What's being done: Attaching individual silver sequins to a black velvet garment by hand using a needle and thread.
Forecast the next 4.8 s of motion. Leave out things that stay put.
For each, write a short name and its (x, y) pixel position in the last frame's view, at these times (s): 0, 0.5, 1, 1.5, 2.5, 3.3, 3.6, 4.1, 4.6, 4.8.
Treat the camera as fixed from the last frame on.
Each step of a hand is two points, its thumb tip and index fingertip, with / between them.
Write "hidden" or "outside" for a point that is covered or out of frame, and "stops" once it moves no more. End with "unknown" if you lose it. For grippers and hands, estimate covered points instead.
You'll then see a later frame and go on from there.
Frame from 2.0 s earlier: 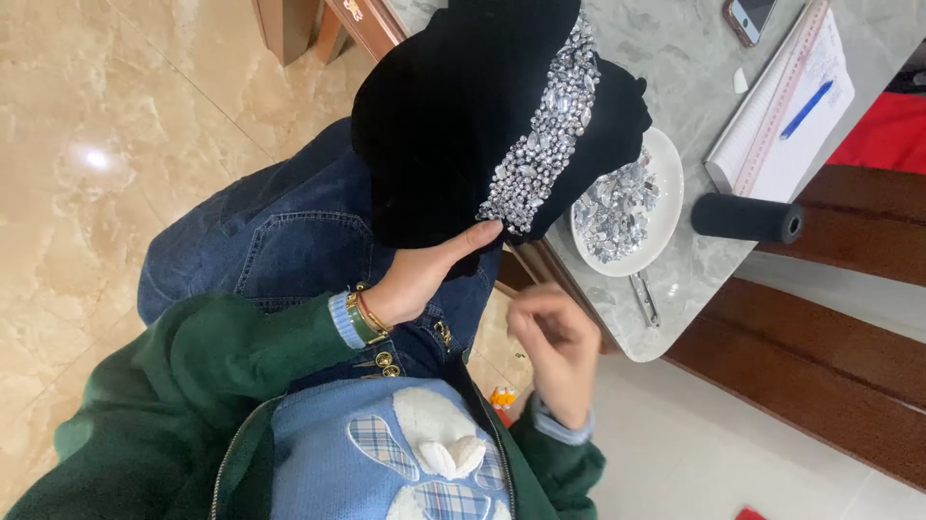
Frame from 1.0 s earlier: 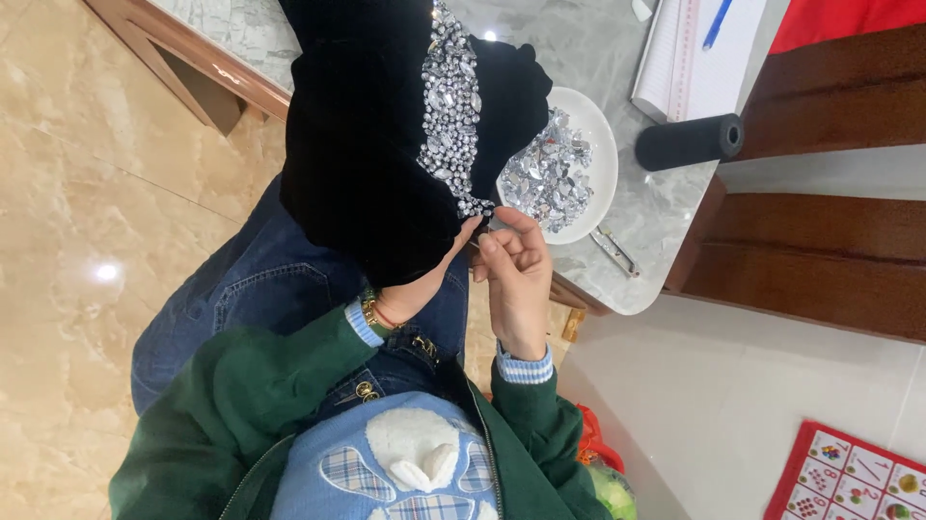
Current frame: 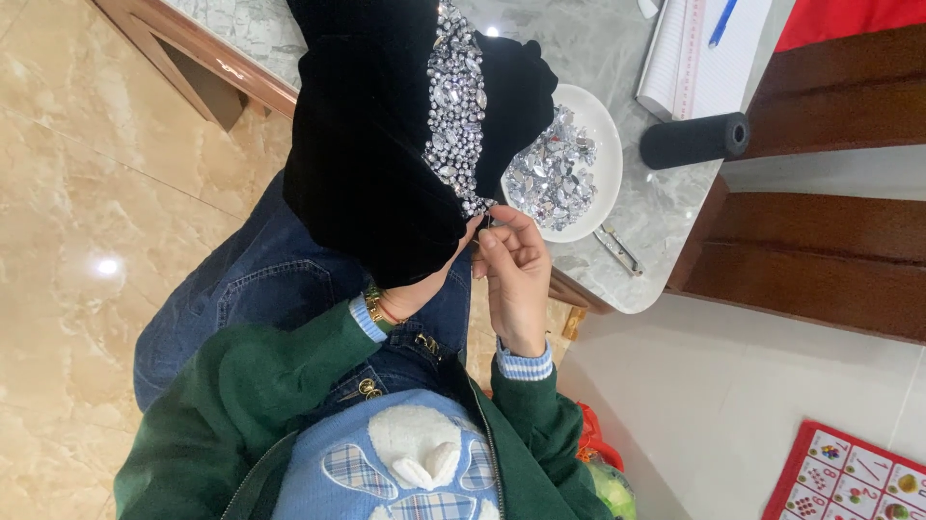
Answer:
left hand: (460, 240)/(474, 209) (463, 238)/(470, 204) (465, 235)/(466, 200) (470, 229)/(465, 195) (462, 242)/(447, 213) (469, 246)/(449, 227) (468, 244)/(448, 230) (455, 254)/(439, 236) (452, 265)/(443, 223) (443, 257)/(428, 219)
right hand: (486, 234)/(496, 210) (486, 233)/(496, 209) (487, 230)/(499, 206) (489, 227)/(502, 208) (529, 204)/(521, 218) (502, 220)/(502, 228) (542, 232)/(535, 239) (803, 357)/(782, 333) (886, 476)/(891, 436) (883, 478)/(883, 439)

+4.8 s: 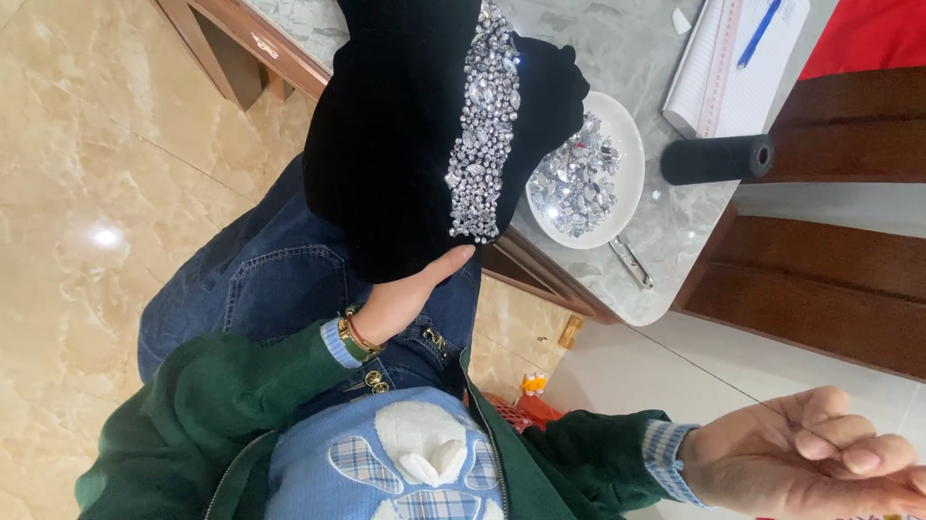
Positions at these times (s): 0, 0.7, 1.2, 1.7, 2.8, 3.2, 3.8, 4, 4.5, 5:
sewing needle with thread: hidden (479, 248) (490, 252) (496, 249) (462, 266) (456, 271) hidden hidden hidden hidden
left hand: (468, 252)/(452, 214) (475, 241)/(456, 217) (470, 243)/(453, 222) (472, 263)/(465, 227) (463, 254)/(450, 231) (463, 249)/(452, 232) (463, 251)/(449, 223) (463, 256)/(451, 228) (452, 257)/(434, 229) (443, 265)/(429, 242)
right hand: (898, 506)/(900, 467) (474, 249)/(486, 240) (493, 256)/(503, 249) (508, 248)/(507, 246) (470, 272)/(470, 262) (466, 280)/(461, 269) (480, 280)/(476, 270) (469, 284)/(464, 276) (519, 274)/(523, 254) (480, 268)/(469, 256)

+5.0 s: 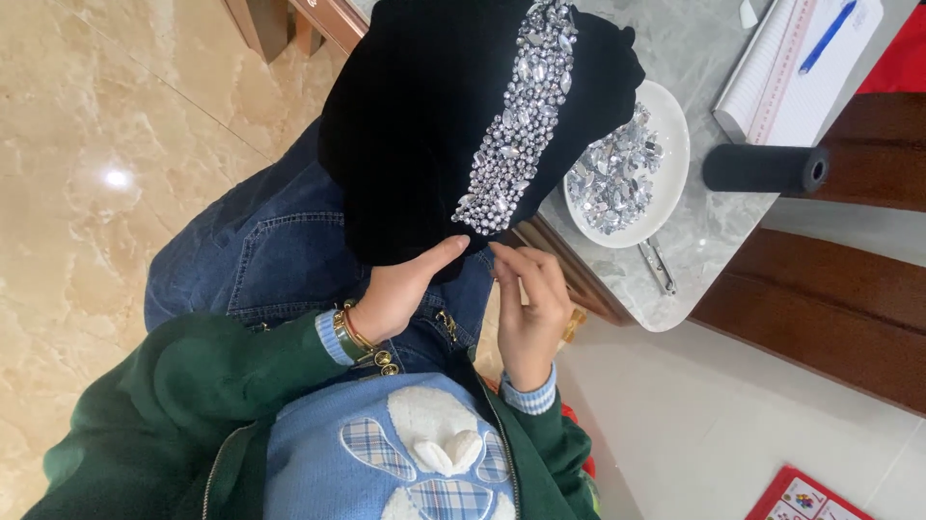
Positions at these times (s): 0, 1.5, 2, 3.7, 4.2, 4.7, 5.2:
black velvet garment with silver sequin band: (466, 123) (468, 125) (467, 124) (470, 122) (467, 121) (469, 118) (476, 84)
left hand: (465, 249)/(451, 222) (466, 243)/(456, 217) (468, 242)/(461, 218) (470, 235)/(462, 218) (472, 248)/(436, 202) (469, 243)/(447, 213) (526, 180)/(514, 179)
right hand: (504, 256)/(495, 242) (494, 258)/(488, 247) (490, 247)/(485, 240) (509, 238)/(501, 242) unknown

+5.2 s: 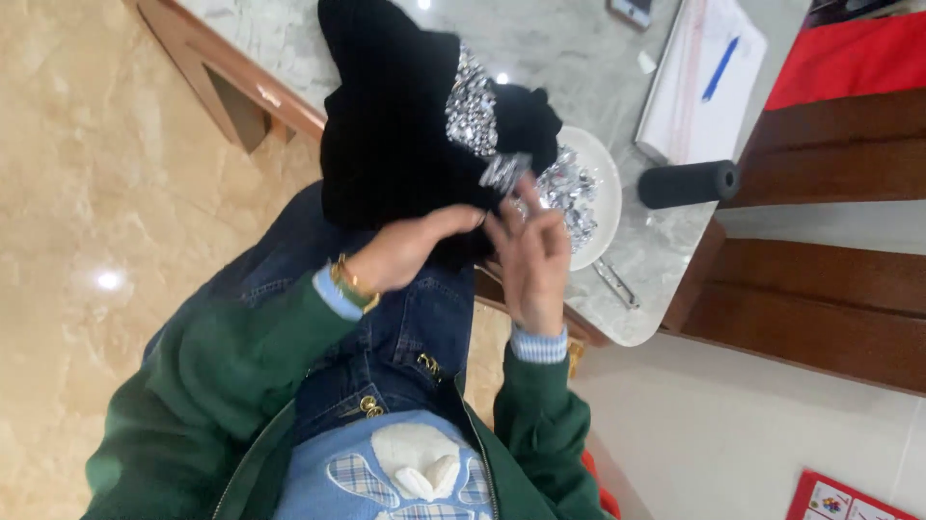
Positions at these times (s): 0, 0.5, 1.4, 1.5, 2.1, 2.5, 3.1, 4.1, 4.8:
sewing needle with thread: hidden (501, 240) (512, 285) hidden hidden hidden hidden hidden hidden
left hand: (478, 216)/(473, 217) (418, 210)/(442, 202) (437, 244)/(437, 244) (429, 227)/(431, 235) (404, 191)/(414, 196) (414, 168)/(418, 182) (412, 186)/(417, 196) (418, 193)/(430, 199) (419, 195)/(434, 199)
right hand: (530, 226)/(530, 234) (489, 246)/(493, 258) (527, 280)/(531, 274) (517, 278)/(524, 270) (475, 223)/(486, 215) (492, 228)/(493, 230) (497, 201)/(493, 203) (516, 286)/(509, 280) (585, 289)/(588, 282)

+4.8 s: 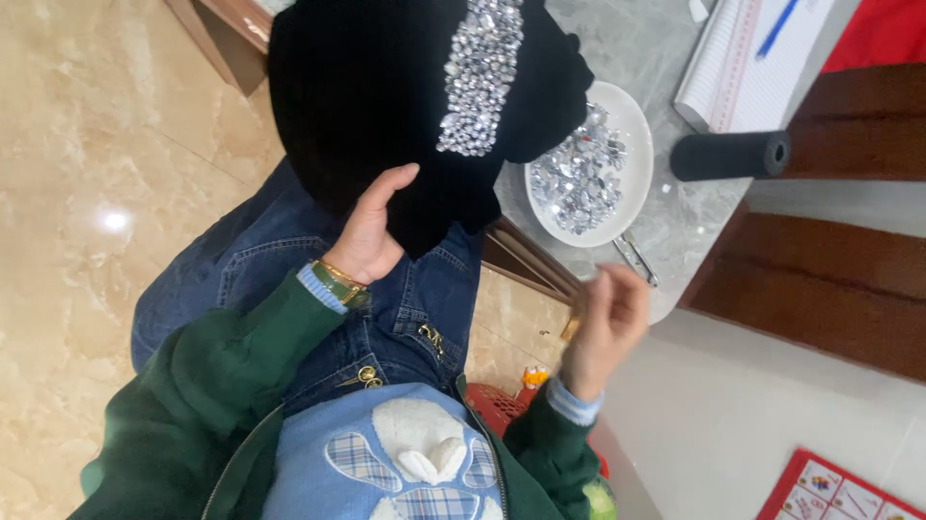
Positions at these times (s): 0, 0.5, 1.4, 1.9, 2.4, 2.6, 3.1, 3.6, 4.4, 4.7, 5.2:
black velvet garment with silver sequin band: (422, 104) (420, 98) (419, 97) (424, 98) (420, 86) (416, 86) (417, 89) (421, 93) (414, 88) (410, 88) (417, 93)
left hand: (419, 162)/(436, 166) (425, 170)/(433, 174) (425, 185)/(427, 187) (428, 188)/(422, 183) (415, 154)/(425, 162) (421, 154)/(427, 157) (416, 170)/(416, 168) (415, 179)/(419, 181) (410, 183)/(416, 183) (407, 182)/(412, 183) (415, 184)/(416, 184)
right hand: (600, 270)/(603, 263) (554, 219)/(550, 212) (530, 229)/(534, 232) (487, 199)/(489, 198) (559, 223)/(558, 220) (541, 201)/(546, 179) (469, 143)/(502, 105) (524, 220)/(543, 185) (582, 247)/(578, 233) (561, 231)/(567, 221) (573, 226)/(573, 223)

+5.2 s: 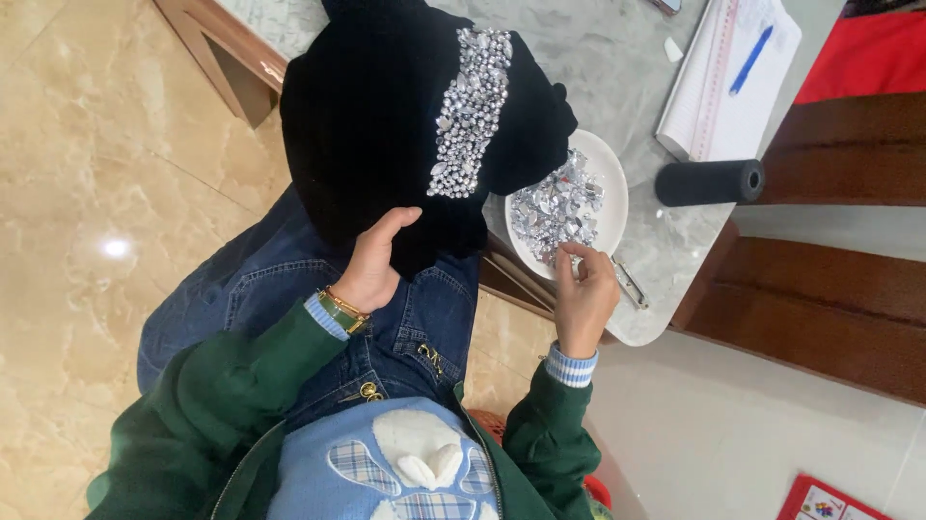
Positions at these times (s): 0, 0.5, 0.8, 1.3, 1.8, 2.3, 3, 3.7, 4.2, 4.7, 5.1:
left hand: (414, 213)/(415, 213) (433, 215)/(434, 217) (434, 211)/(432, 216) (434, 211)/(433, 220) (438, 211)/(433, 225) (438, 214)/(436, 223) (440, 214)/(442, 219) (431, 217)/(429, 211) (432, 203)/(417, 191) (435, 209)/(418, 190) (441, 220)/(446, 208)
right hand: (564, 252)/(564, 249) (445, 230)/(451, 224) (442, 213)/(440, 209) (447, 220)/(440, 214) (473, 232)/(470, 229) (469, 223)/(462, 229) (464, 221)/(456, 226) (446, 215)/(441, 209) (475, 352)/(461, 366) outside/(563, 519) outside

